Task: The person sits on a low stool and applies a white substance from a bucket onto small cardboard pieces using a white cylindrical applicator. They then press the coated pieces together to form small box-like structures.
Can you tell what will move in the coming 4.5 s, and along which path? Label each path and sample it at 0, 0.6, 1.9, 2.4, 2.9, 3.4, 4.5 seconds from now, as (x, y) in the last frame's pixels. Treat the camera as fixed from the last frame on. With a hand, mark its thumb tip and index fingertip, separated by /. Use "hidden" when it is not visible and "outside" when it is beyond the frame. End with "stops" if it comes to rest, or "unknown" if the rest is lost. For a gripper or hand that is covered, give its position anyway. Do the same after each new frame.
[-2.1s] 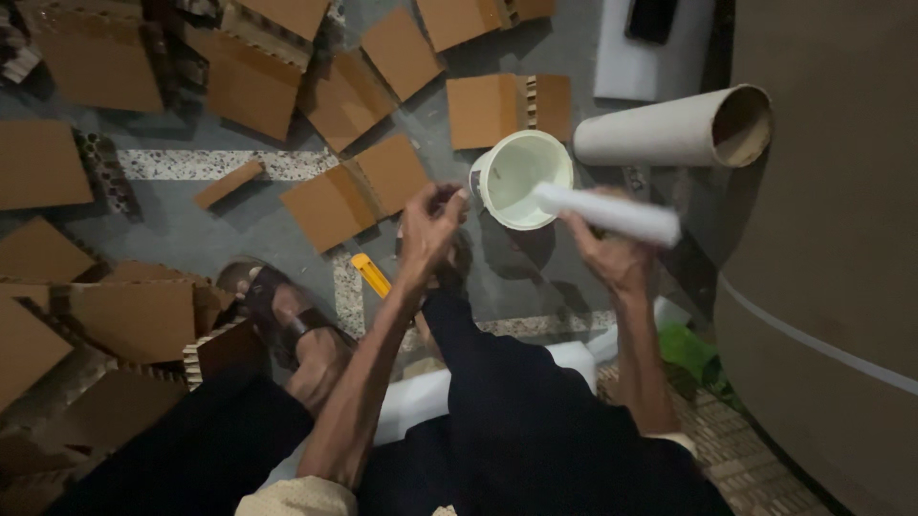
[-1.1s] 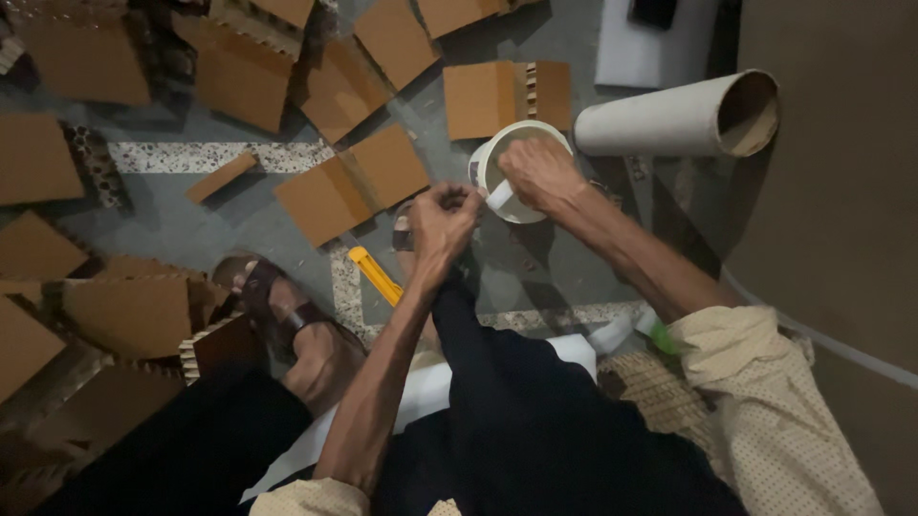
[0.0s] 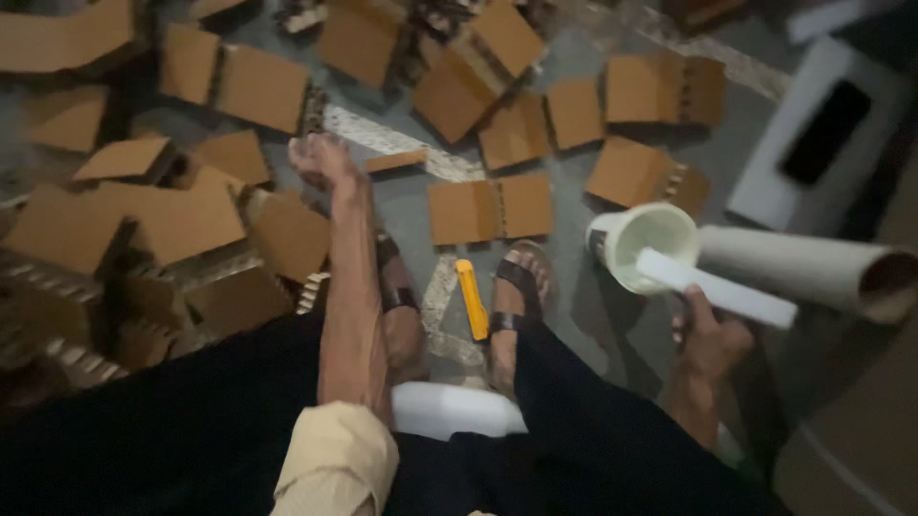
white foam applicator stick: (716, 288) (719, 282) (746, 253) (705, 266) (687, 256) (777, 291) (693, 307)
notched honeycomb cardboard piece: (232, 77) (232, 77) (603, 162) (597, 198) (585, 197) (594, 200) (589, 185)
left hand: (295, 123)/(290, 123) (277, 68)/(241, 111) (525, 221)/(528, 198) (562, 225)/(575, 201) (545, 222)/(561, 205) (553, 221)/(568, 202) (563, 213)/(569, 202)
right hand: (694, 288)/(696, 288) (694, 281)/(700, 279) (682, 241)/(721, 221) (652, 238)/(660, 228) (650, 235)/(652, 225) (698, 260)/(722, 241) (641, 272)/(653, 274)

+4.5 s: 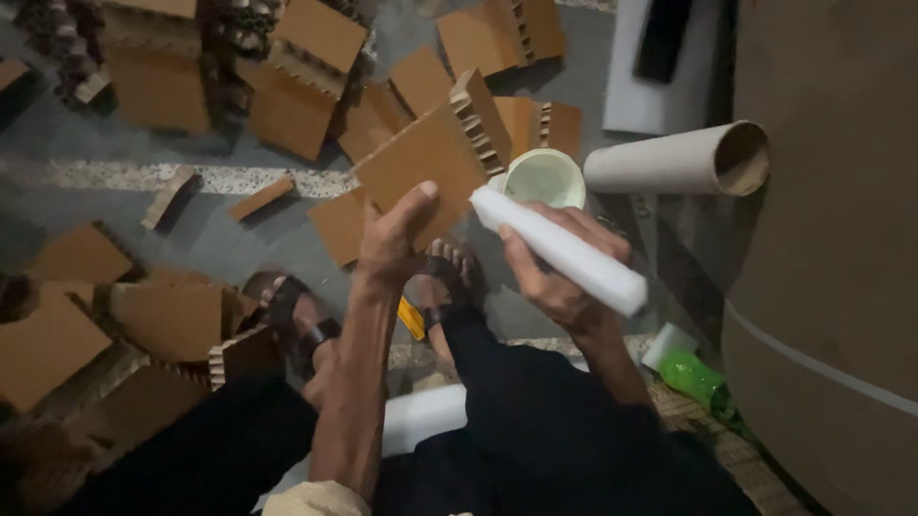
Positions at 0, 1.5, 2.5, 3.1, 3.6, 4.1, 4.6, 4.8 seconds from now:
white foam applicator stick: (558, 249) (567, 234) (545, 188) (637, 266) (594, 264) (578, 267) (563, 263) (561, 266)
notched honeycomb cardboard piece: (438, 158) (431, 162) (434, 171) (426, 170) (368, 145) (385, 147) (388, 153) (404, 152)
left hand: (426, 195)/(432, 179) (425, 199)/(403, 184) (445, 199)/(433, 202) (420, 195)/(407, 171) (361, 170)/(353, 138) (374, 172)/(368, 139) (376, 173)/(368, 145) (394, 185)/(386, 150)
right hand: (505, 231)/(507, 234) (517, 222)/(518, 208) (500, 190)/(493, 177) (601, 255)/(615, 236) (602, 284)/(608, 262) (579, 286)/(571, 280) (584, 291)/(571, 277) (604, 300)/(590, 287)

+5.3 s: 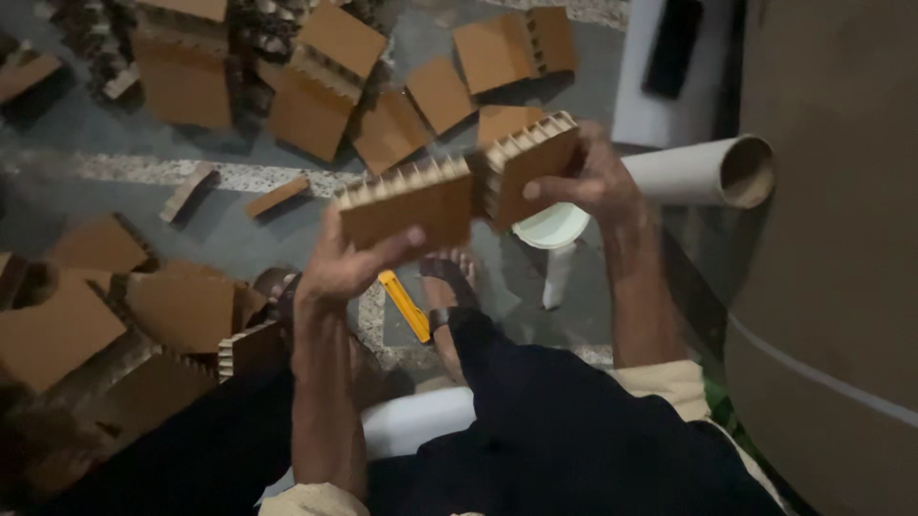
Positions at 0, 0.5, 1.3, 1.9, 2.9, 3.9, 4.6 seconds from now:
notched honeycomb cardboard piece: (462, 189) (420, 160) (386, 155) (381, 134) (439, 209) (441, 201) (423, 203)
thin rubber band: hidden hidden hidden hidden (531, 249) (448, 202) (420, 230)
left hand: (415, 246)/(418, 222) (409, 181)/(387, 150) (430, 197)/(339, 139) (421, 181)/(327, 136) (461, 247)/(414, 185) (444, 212)/(439, 208) (383, 210)/(388, 168)
right hand: (524, 192)/(513, 139) (449, 207)/(461, 175) (597, 224)/(608, 202) (601, 240)/(602, 230) (531, 245)/(535, 236) (455, 204)/(450, 195) (469, 245)/(459, 166)

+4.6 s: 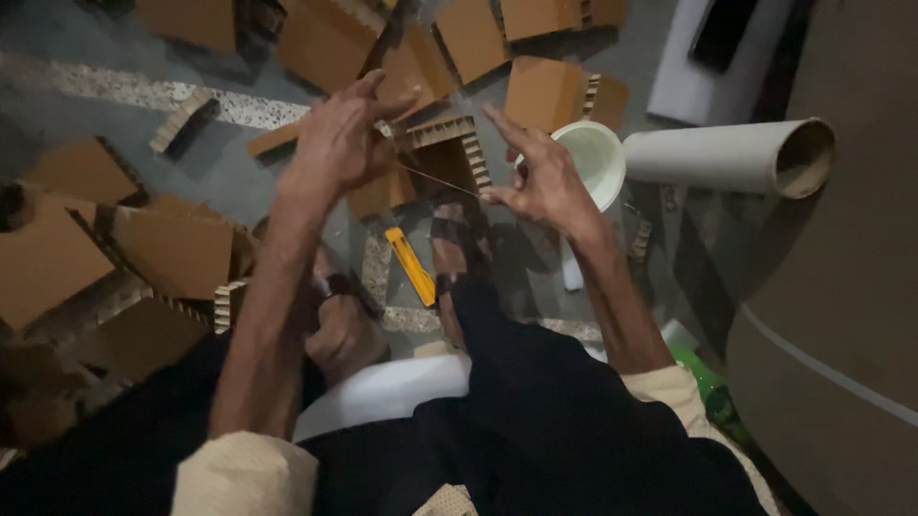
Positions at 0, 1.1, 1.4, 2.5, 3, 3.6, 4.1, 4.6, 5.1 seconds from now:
notched honeycomb cardboard piece: (445, 151) (488, 105) (498, 110) (471, 95) (446, 56) hidden hidden hidden hidden
notched honeycomb cardboard piece: (186, 22) (186, 22) (186, 22) (186, 22) (186, 22) outside (338, 60) (460, 151) (459, 137)
thin rubber band: (438, 181) (490, 143) (492, 119) (464, 95) hidden hidden hidden hidden hidden
left hand: (399, 153)/(409, 105) (447, 126)/(421, 112) (464, 127)/(447, 67) (440, 104)/(412, 42) (206, 8)/outside outside (304, 83)/(291, 37) (479, 168)/(433, 127) (478, 162)/(426, 124)
right hand: (490, 205)/(492, 113) (510, 158)/(537, 113) (516, 127)/(522, 119) (484, 111)/(493, 103) (484, 11)/(490, 31) outside (371, 99)/(382, 86) (473, 190)/(478, 169) (647, 212)/(645, 212)

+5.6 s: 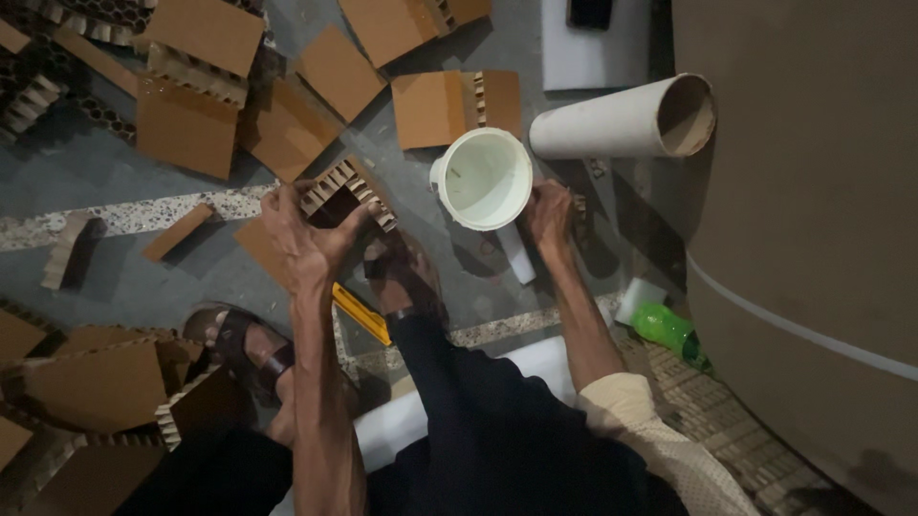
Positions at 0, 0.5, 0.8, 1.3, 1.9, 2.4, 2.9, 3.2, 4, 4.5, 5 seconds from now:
notched honeycomb cardboard piece: (347, 189) (345, 190) (343, 191) (317, 209) (325, 212) (345, 200) (306, 171) (309, 175) (321, 174) stops
thin rubber band: hidden (542, 203) (551, 210) (369, 230) (337, 244) (355, 239) (331, 214) (317, 201) (317, 187) (316, 195) (323, 201)
left hand: (378, 207)/(311, 185) (375, 208)/(311, 183) (371, 210)/(310, 187) (319, 208)/(282, 180) (276, 241)/(270, 172) (308, 228)/(296, 197) (267, 191)/(256, 176) (256, 179)/(259, 180) (289, 200)/(293, 196) (288, 206)/(284, 190) (282, 203)/(276, 190)
right hand: (528, 193)/(528, 190) (545, 196)/(545, 194) (562, 198)/(560, 196) (384, 229)/(378, 222) (393, 231)/(356, 164) (392, 238)/(374, 170) (361, 213)/(365, 175) (334, 222)/(345, 175) (333, 182)/(344, 173) (329, 194)/(339, 184) (343, 197)/(341, 166)

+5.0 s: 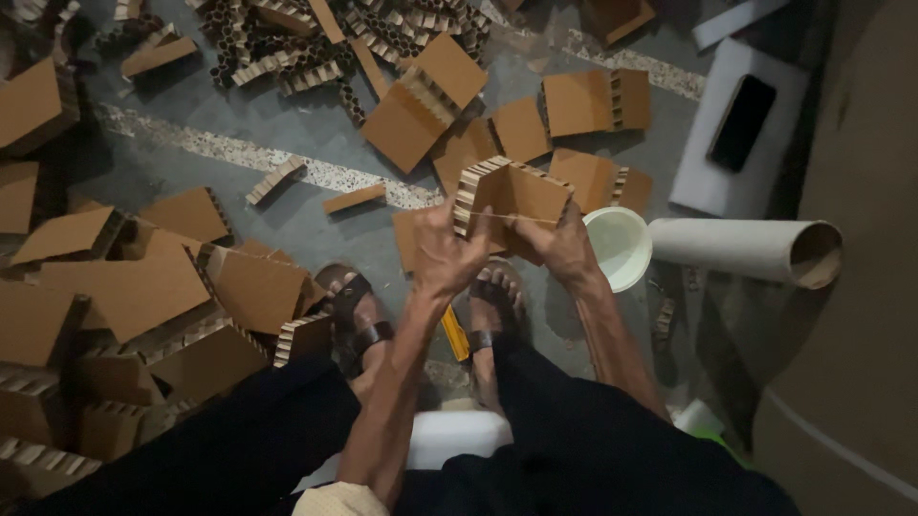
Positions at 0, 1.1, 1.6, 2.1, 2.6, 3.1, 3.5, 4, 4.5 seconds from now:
notched honeycomb cardboard piece: (509, 204) (494, 224) hidden hidden hidden hidden hidden hidden hidden
notched honeycomb cardboard piece: (425, 103) (425, 103) (420, 106) (456, 138) (506, 228) (519, 249) (521, 245) stops
left hand: (489, 207)/(484, 196) (397, 150)/(352, 111) (398, 149)/(371, 112) (400, 144)/(403, 112) (479, 232)/(479, 207) (525, 264)/(495, 227) stops
right hand: (515, 221)/(518, 199) (522, 199)/(543, 208) (485, 122)/(449, 74) (507, 147)/(508, 148) (512, 255)/(519, 236) (542, 246)/(517, 234) (554, 246)/(526, 229) (544, 231)/(517, 224) (532, 259)/(523, 238)

